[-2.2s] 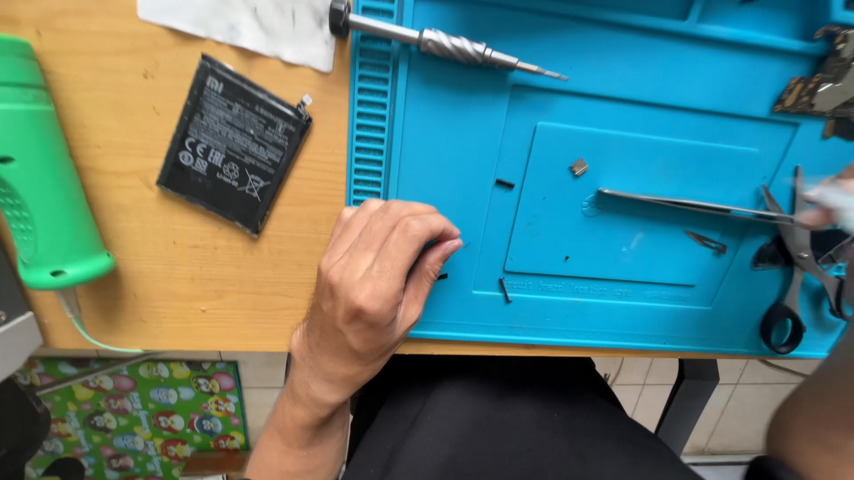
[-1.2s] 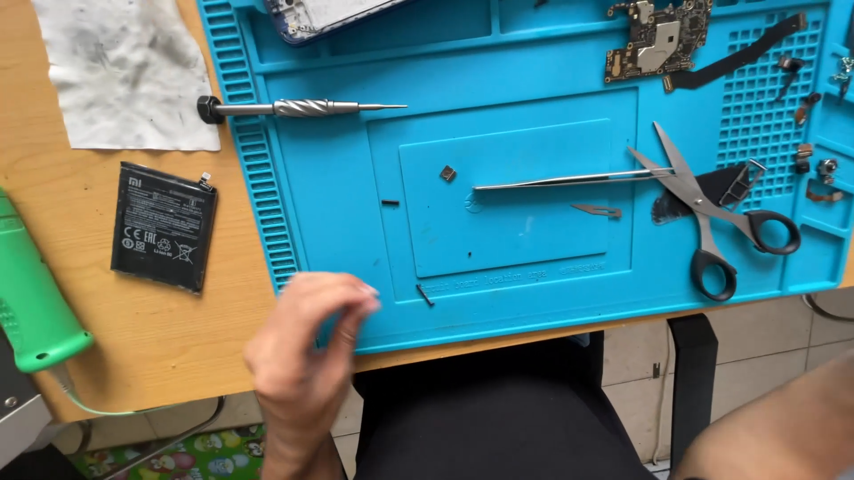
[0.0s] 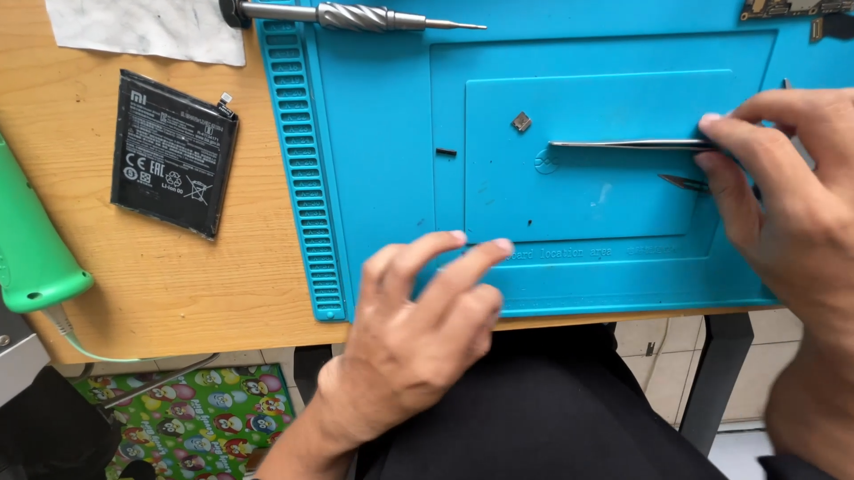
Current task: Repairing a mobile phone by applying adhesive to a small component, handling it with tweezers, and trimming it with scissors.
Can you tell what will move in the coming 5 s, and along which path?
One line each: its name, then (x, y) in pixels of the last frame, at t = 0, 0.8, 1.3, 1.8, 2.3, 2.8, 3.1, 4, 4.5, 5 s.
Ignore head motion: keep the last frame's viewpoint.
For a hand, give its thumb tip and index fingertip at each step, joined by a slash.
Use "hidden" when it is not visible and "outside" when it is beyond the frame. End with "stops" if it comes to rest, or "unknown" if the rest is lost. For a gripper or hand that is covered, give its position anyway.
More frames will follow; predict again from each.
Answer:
metal tweezers: (654, 144) (660, 244) (647, 245) (635, 284) (645, 299) (713, 220) (747, 207) (634, 248) (635, 248) (632, 254)
small blue phone side button: hidden (456, 276) (448, 268) (449, 265) (449, 266) (444, 261) (444, 260) hidden hidden hidden
tiny black rubber piece: (530, 221) (530, 221) (530, 221) (530, 221) (530, 223) hidden hidden hidden (517, 196) (517, 196)
left hand: (481, 300)/(482, 304) (436, 282)/(443, 292) (436, 287)/(435, 285) (435, 284)/(436, 282) (433, 282)/(436, 282) (434, 268)/(432, 272) (433, 267)/(432, 272) (494, 247)/(489, 271) (489, 255)/(488, 267) (479, 250)/(484, 260)
right hand: (708, 141)/(717, 125) (640, 252)/(672, 240) (636, 254)/(666, 242) (605, 277)/(659, 280) (601, 276)/(635, 267) (767, 222)/(728, 211) (814, 247)/(780, 191) (627, 255)/(653, 242) (630, 263)/(659, 248) (623, 261)/(653, 248)

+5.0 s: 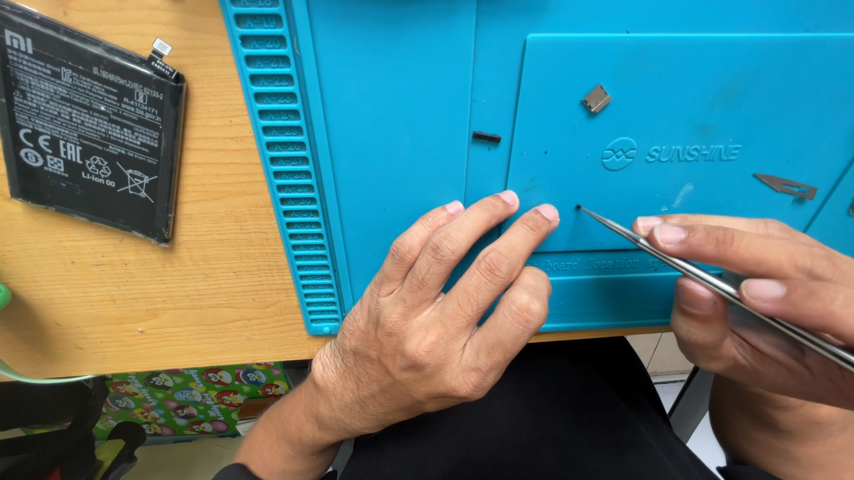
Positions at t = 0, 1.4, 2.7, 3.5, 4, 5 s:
metal tweezers: (723, 289) (719, 289) (745, 159) (747, 167) (674, 306) (658, 312)
tiny black rubber piece: (578, 207) (577, 204) (600, 101) (546, 200) (521, 246) (514, 247)
left hand: (527, 284)/(526, 286) (524, 285)/(523, 288) (507, 239)/(504, 248) (504, 229)/(505, 244) (495, 230)/(495, 244) (494, 233)/(494, 246)
right hand: (693, 284)/(752, 283) (693, 285)/(760, 287) (754, 179)/(820, 174) (771, 208)/(830, 181) (662, 309)/(703, 312) (641, 333)/(663, 315)

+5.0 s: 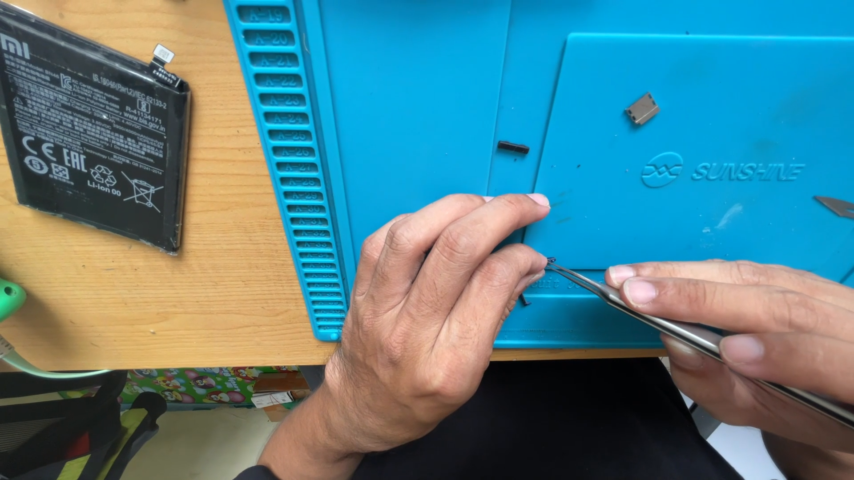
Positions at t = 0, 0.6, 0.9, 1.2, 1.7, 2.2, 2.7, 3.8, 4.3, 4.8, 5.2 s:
metal tweezers: (707, 341) (710, 342) (710, 341) (709, 341) (706, 344) (707, 349) (708, 350) (840, 199) (804, 112) stops
small blue phone side button: (550, 261) (551, 260) (551, 260) (551, 260) (552, 261) (553, 261) (554, 260) (567, 297) (694, 462) hidden hidden
left hand: (530, 252)/(527, 263) (532, 252)/(529, 262) (531, 254)/(527, 260) (532, 252)/(529, 262) (532, 254)/(527, 262) (536, 255)/(530, 261) (534, 255)/(532, 261) (554, 292)/(541, 286) outside/(665, 453) outside outside
right hand: (682, 358)/(719, 351) (678, 364)/(713, 349) (687, 376)/(699, 341) (679, 374)/(710, 348) (661, 326)/(629, 283) (698, 384)/(693, 344) (692, 390)/(697, 348) (836, 181)/(823, 159) (700, 450)/(703, 403) outside/(732, 472) outside

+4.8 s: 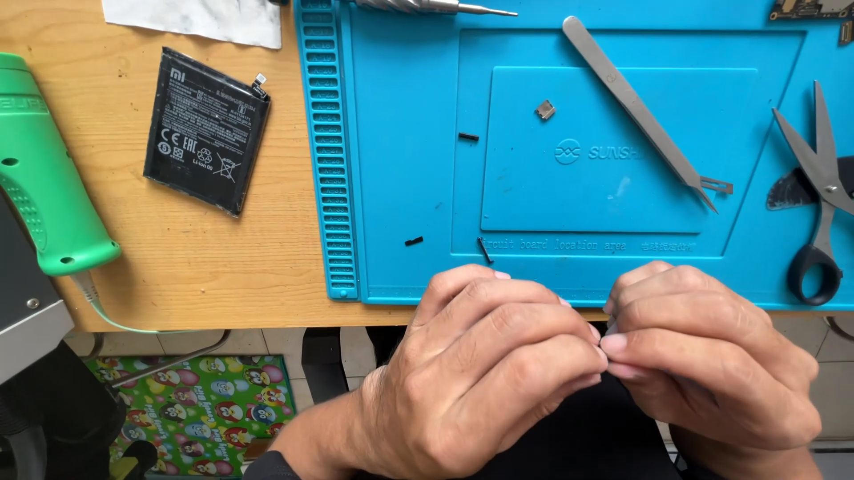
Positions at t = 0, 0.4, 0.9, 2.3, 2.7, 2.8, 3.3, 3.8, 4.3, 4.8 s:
blue phone frame: hidden hidden hidden outside outside outside (709, 126) outside outside outside
small blue phone side button: hidden hidden hidden (508, 338) (436, 299) (406, 296) hidden hidden hidden hidden
left hand: (588, 364)/(588, 349) (585, 379)/(591, 364) (578, 375)/(587, 360) (498, 335)/(492, 333) (422, 301)/(423, 303) (392, 301)/(401, 300) (657, 170)/(655, 161) (782, 271)/(784, 268) (753, 313)/(757, 316) (744, 400)/(752, 331)
right hand: (609, 358)/(613, 335) (610, 375)/(607, 355) (603, 371)/(600, 354) (599, 297)/(595, 285) outside outside (679, 152)/(797, 65) (738, 277)/outside (747, 297)/outside (753, 300)/outside

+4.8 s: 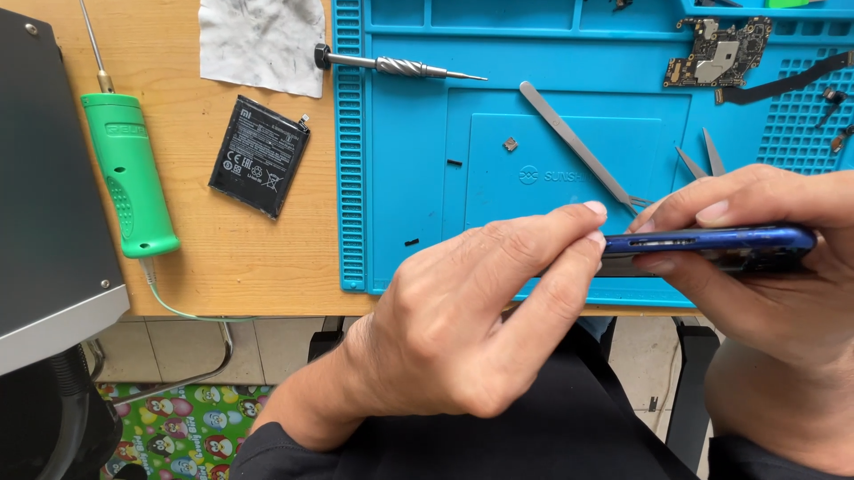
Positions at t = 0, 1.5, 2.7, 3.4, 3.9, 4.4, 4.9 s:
blue phone frame: (654, 248) (634, 221) (629, 279) (641, 316) (638, 322) (634, 318) (629, 312)
left hand: (579, 264)/(591, 238) (552, 222)/(581, 209) (563, 264)/(569, 267) (570, 306)/(576, 303) (572, 317)/(578, 308) (574, 314)/(571, 305) (563, 324)/(572, 304)
right hand: (648, 266)/(718, 218) (625, 210)/(699, 181) (637, 313)/(701, 273) (649, 355)/(713, 310) (662, 362)/(719, 315) (647, 362)/(710, 316) (638, 355)/(697, 312)

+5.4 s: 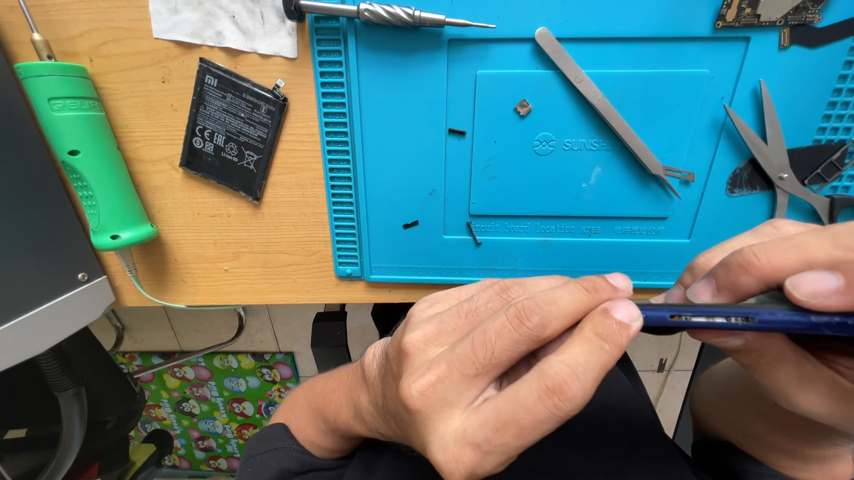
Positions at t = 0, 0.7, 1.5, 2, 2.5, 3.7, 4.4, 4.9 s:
blue phone frame: (701, 319) (695, 262) (661, 268) (683, 231) outside outside stops
small blue phone side button: hidden hidden hidden (511, 219) (475, 277) (573, 344) (579, 342) (593, 348)
left hand: (598, 342)/(622, 307) (589, 286)/(631, 254) (585, 264)/(583, 257) (500, 216)/(499, 218) (463, 275)/(437, 239) (556, 366)/(550, 340) (561, 354)/(557, 324) (564, 368)/(569, 326)
right hand: (708, 322)/(799, 282) (686, 263)/(747, 203) (657, 297)/(732, 256) (713, 224)/(795, 178) outside (596, 349)/(591, 330) (597, 343)/(592, 325) (616, 353)/(611, 335)

